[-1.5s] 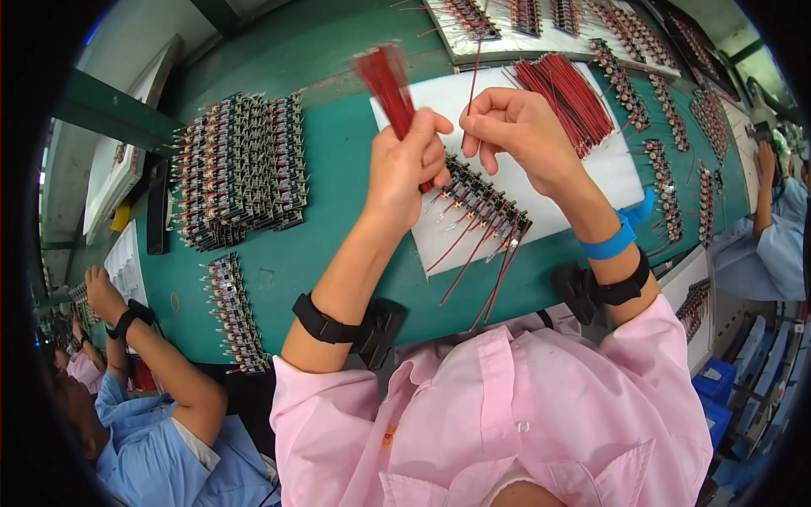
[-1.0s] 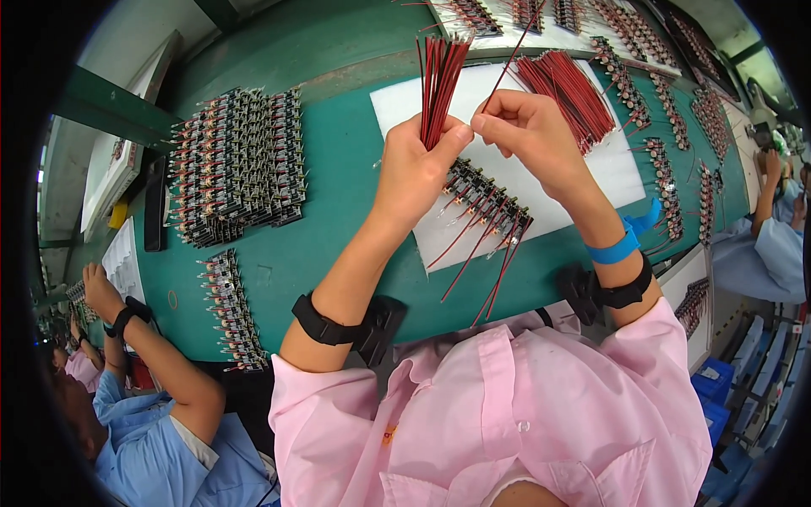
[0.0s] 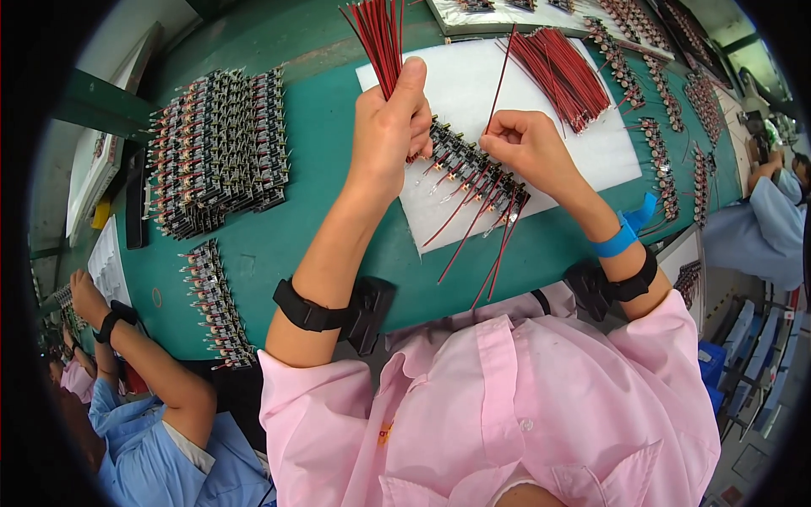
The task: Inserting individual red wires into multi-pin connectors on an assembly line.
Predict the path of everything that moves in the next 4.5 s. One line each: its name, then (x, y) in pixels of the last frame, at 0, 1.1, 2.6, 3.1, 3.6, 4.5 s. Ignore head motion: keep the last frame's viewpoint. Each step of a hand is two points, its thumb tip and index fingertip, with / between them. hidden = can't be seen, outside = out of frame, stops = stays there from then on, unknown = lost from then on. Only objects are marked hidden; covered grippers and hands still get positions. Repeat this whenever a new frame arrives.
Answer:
bundle of red wires: (390, 74) (406, 78) (420, 81) (422, 82) (427, 78) hidden
single red wire: (499, 80) (519, 85) (518, 95) (531, 93) (536, 102) (540, 101)
left hand: (417, 57)/(401, 117) (436, 57)/(415, 122) (455, 69)/(431, 129) stops

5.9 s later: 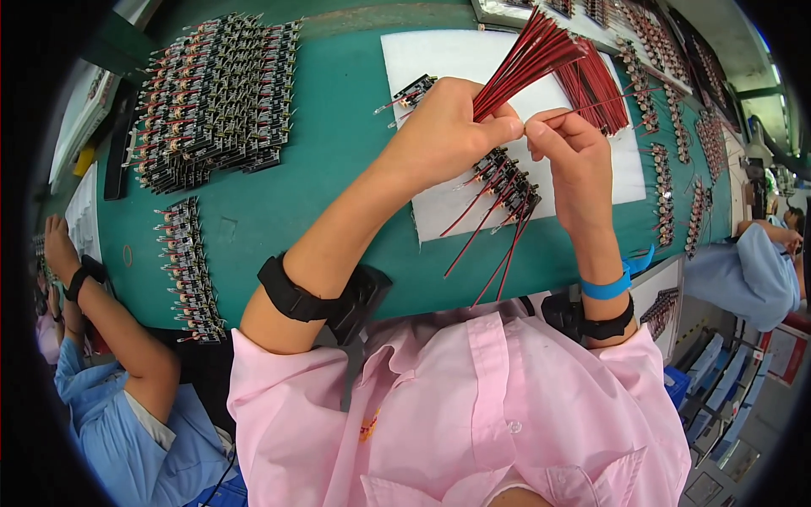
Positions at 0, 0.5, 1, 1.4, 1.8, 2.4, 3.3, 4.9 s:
bundle of red wires: (499, 89) (454, 76) (451, 75) (454, 75) (461, 74) (447, 60) (420, 53) (455, 56)
single red wire: (578, 110) (544, 96) (538, 101) (542, 97) (558, 97) (526, 139) (471, 211) (471, 211)
left hand: (526, 127)/(509, 134) (493, 92)/(479, 109) (486, 83)/(477, 105) (484, 84)/(476, 103) (486, 81)/(477, 100) (477, 71)/(478, 91) (452, 37)/(482, 59) (479, 80)/(473, 91)
right hand: (535, 124)/(529, 126) (509, 133)/(511, 139) (506, 133)/(514, 140) (505, 133)/(514, 141) (507, 135)/(514, 141) (512, 146)/(509, 137) (493, 85)/(497, 99) (496, 114)/(501, 120)

